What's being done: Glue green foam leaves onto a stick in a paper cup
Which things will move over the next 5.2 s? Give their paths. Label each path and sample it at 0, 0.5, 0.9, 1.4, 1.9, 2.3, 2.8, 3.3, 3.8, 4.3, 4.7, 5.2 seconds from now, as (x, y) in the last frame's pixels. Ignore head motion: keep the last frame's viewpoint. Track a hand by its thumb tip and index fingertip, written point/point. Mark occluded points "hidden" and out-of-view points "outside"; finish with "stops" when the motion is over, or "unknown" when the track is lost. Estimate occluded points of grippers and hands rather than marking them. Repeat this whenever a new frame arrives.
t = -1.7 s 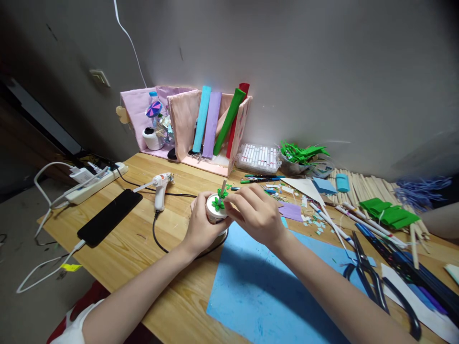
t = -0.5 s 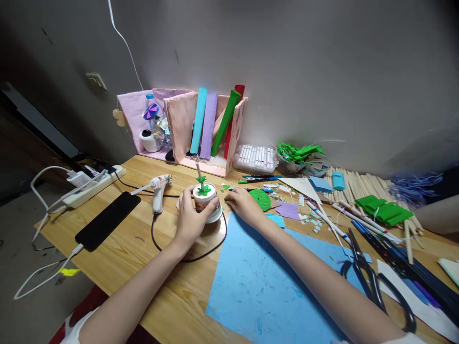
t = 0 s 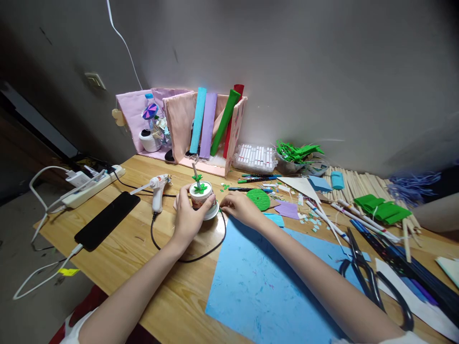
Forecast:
patterned paper cup with stick and green leaves: (203, 199) (204, 200) (205, 203) (204, 203) (204, 202) (209, 205) (210, 206) (207, 204) (197, 209) stops
small green foam leaf: hidden hidden hidden hidden (221, 191) (229, 188) (223, 193) (220, 204) (205, 231) (204, 238) (204, 238) (207, 238)
left hand: (212, 196)/(197, 188) (213, 197)/(198, 188) (217, 201)/(199, 192) (216, 200)/(198, 191) (214, 199)/(198, 186) (219, 204)/(208, 192) (225, 209)/(207, 193) (224, 213)/(205, 187) (206, 213)/(193, 205) (205, 211)/(194, 207) (211, 211)/(195, 206) (206, 211)/(198, 206)
right hand: (224, 207)/(222, 207) (222, 209)/(222, 212) (230, 199)/(229, 200) (226, 205)/(224, 209) (225, 194)/(220, 191) (229, 189)/(230, 187) (223, 195)/(225, 193) (220, 206)/(222, 200) (209, 232)/(206, 235) (209, 235)/(206, 242) (209, 236)/(208, 245) (210, 233)/(212, 246)

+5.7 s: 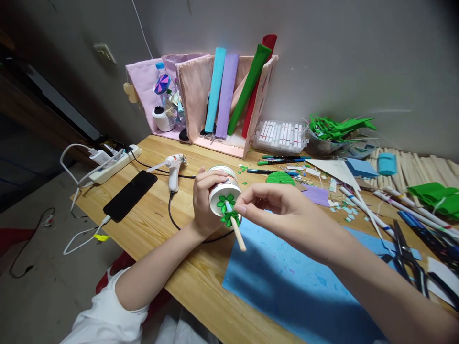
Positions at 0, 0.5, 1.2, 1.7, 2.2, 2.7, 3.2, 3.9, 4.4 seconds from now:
patterned paper cup with stick and green leaves: (224, 191) (226, 189) (218, 181) (214, 180) (215, 179) (229, 188) (234, 195) stops
small green foam leaf: hidden hidden hidden hidden (237, 178) (249, 160) (241, 172) stops
left hand: (239, 194)/(224, 181) (245, 196)/(225, 174) (234, 178)/(215, 169) (229, 175)/(211, 167) (229, 175)/(210, 166) (240, 182)/(228, 175) (248, 193)/(237, 179) stops
right hand: (235, 205)/(236, 218) (245, 171)/(243, 179) (243, 182)/(241, 182) (234, 185)/(232, 185) (238, 180)/(236, 182) (255, 162)/(250, 160) (247, 176)/(241, 183) (252, 172)/(243, 176) (251, 173)/(244, 180)

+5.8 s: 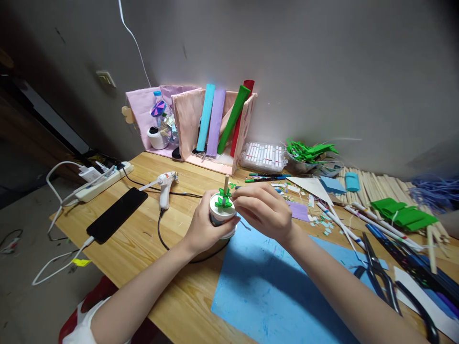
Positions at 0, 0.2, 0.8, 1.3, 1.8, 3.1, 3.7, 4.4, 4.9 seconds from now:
patterned paper cup with stick and green leaves: (223, 212) (220, 210) (219, 209) (220, 210) (218, 211) (215, 203) (213, 209) (132, 277) (115, 256)
white hot glue gun: (166, 184) (166, 184) (166, 184) (166, 184) (166, 184) (166, 184) (166, 184) (163, 188) (178, 182)
small green foam leaf: (229, 195) (228, 193) (229, 195) (232, 198) (233, 206) hidden hidden hidden hidden
left hand: (238, 218)/(225, 197) (235, 216)/(222, 196) (232, 214)/(218, 194) (235, 215)/(221, 195) (235, 219)/(219, 195) (229, 208)/(214, 191) (214, 196)/(216, 191) (115, 273)/(140, 233) (103, 246)/(118, 225)
right hand: (236, 205)/(233, 207) (232, 200)/(232, 196) (229, 197)/(229, 196) (232, 198)/(231, 199) (232, 204)/(235, 209) (248, 179)/(234, 174) (231, 230)/(227, 211) (157, 199)/(171, 195) (169, 190)/(169, 196)

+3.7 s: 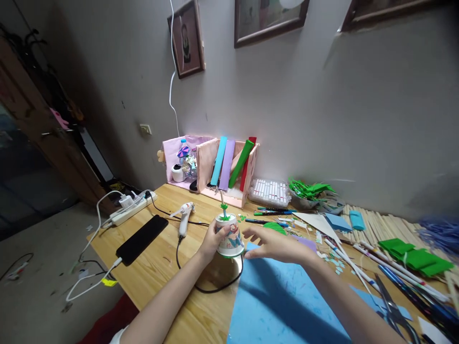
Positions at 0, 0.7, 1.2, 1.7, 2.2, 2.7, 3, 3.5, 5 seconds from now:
patterned paper cup with stick and green leaves: (229, 236) (168, 286) (151, 270) (243, 254) (257, 276) (260, 284) stops
white hot glue gun: (186, 214) (185, 215) (199, 211) (377, 297) (366, 304) (361, 311) (364, 318) (357, 320) (358, 315)
left hand: (230, 224)/(231, 221) (161, 277)/(172, 250) (147, 258)/(153, 244) (258, 243)/(253, 245) (264, 252)/(270, 272) (269, 263)/(271, 276) (273, 270)/(272, 281) stops
right hand: (244, 256)/(241, 240) (180, 225)/(191, 222) (193, 217)/(191, 222) (355, 291)/(337, 287) (353, 308)/(329, 303) (347, 319)/(327, 319) (344, 326)/(327, 323) (340, 331)/(323, 324) (342, 330)/(333, 342)

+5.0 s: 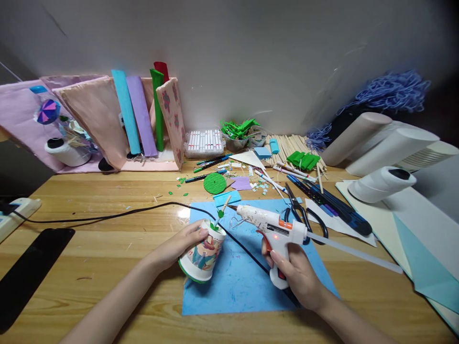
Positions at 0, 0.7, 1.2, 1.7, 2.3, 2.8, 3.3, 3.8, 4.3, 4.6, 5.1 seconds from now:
patterned paper cup with stick and green leaves: (203, 252) (199, 249) (204, 249) (205, 248) (207, 245) (210, 244) (205, 231) (203, 229) (203, 229) (207, 231) (214, 249)
white hot glue gun: (278, 231) (293, 236) (286, 237) (283, 236) (288, 240) (289, 240) (289, 241) (285, 240) (286, 240) (291, 238) (301, 239)
left hand: (209, 230)/(213, 236) (216, 250)/(210, 226) (210, 233)/(211, 223) (221, 248)/(211, 233) (222, 246)/(209, 228) (218, 244)/(213, 226) (214, 239)/(207, 222) (206, 235)/(202, 214) (210, 235)/(203, 214) (217, 241)/(210, 217) (220, 247)/(218, 229)
right hand: (268, 249)/(263, 258) (284, 253)/(265, 246) (280, 256)/(260, 252) (276, 255)/(262, 256) (278, 260)/(263, 257) (279, 258)/(262, 251) (279, 259)/(264, 256) (275, 260)/(265, 259) (274, 259)/(266, 260) (280, 257)/(264, 253) (294, 260)/(273, 258)

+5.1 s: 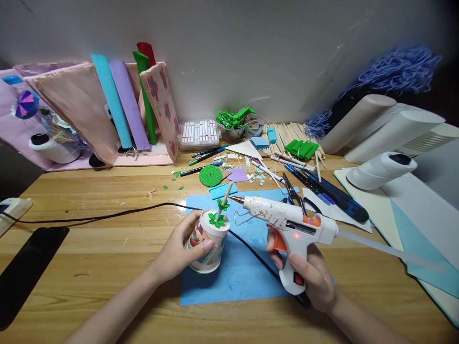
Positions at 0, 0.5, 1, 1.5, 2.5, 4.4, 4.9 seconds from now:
patterned paper cup with stick and green leaves: (208, 243) (208, 243) (207, 244) (201, 255) (63, 254) (171, 204) (152, 201)
white hot glue gun: (296, 229) (296, 229) (295, 228) (299, 234) (150, 208) (70, 207) (70, 207)
left hand: (214, 240)/(213, 222) (212, 240)/(215, 225) (207, 237)/(215, 220) (196, 240)/(218, 237) (24, 244)/(81, 215) (163, 193)/(177, 188) (138, 194)/(146, 185)
right hand: (288, 251)/(267, 250) (288, 251)/(270, 251) (287, 251)/(271, 251) (291, 256)/(266, 248) (153, 230)/(160, 215) unknown

